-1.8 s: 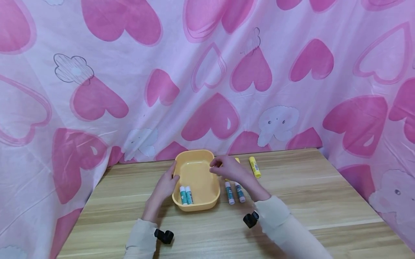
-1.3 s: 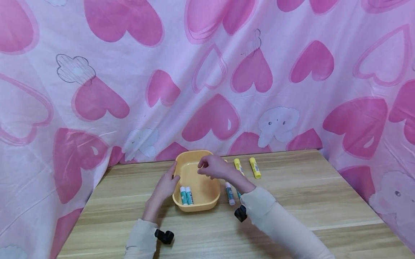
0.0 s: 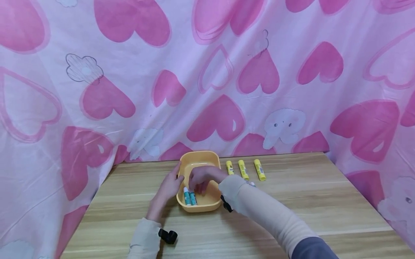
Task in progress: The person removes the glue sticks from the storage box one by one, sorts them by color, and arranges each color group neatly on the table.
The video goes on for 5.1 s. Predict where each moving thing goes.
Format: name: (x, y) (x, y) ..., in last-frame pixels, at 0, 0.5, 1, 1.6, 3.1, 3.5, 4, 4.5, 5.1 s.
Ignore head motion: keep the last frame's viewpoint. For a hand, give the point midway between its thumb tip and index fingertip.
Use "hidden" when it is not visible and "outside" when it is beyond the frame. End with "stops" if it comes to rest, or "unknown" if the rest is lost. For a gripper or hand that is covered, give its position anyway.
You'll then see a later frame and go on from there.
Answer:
teal and white glue stick: (193, 197) (199, 199) (201, 195) (209, 188) (245, 180) (256, 183) (267, 189) (271, 194) (271, 193)
right hand: (190, 192) (192, 198) (192, 190) (199, 180) (241, 169) (253, 172) (264, 177) (267, 182) (267, 183)

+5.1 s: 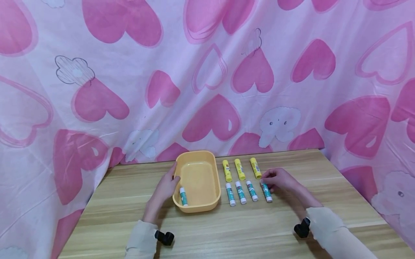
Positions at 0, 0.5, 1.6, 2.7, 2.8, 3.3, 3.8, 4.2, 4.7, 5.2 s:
right hand: (263, 181) (263, 181) (241, 169) (198, 173) (194, 174) (185, 180) (183, 186) (182, 189) (182, 195) (184, 197)

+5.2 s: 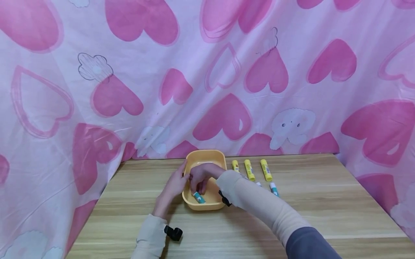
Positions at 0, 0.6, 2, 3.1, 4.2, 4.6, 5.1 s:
teal and white glue stick: (198, 197) (201, 195) (213, 184) (233, 180) (266, 182) (279, 184) (286, 190)
right hand: (193, 194) (195, 189) (204, 178) (226, 171) (262, 172) (274, 173) (282, 179)

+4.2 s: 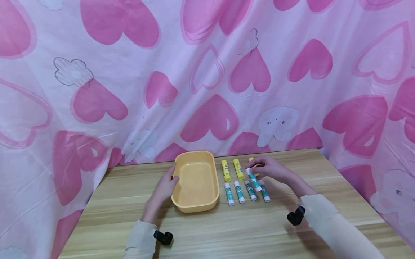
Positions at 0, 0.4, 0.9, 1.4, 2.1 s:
teal and white glue stick: (254, 180) (266, 180) (274, 186) (276, 189) (276, 189)
right hand: (250, 170) (262, 170) (270, 176) (271, 179) (271, 182)

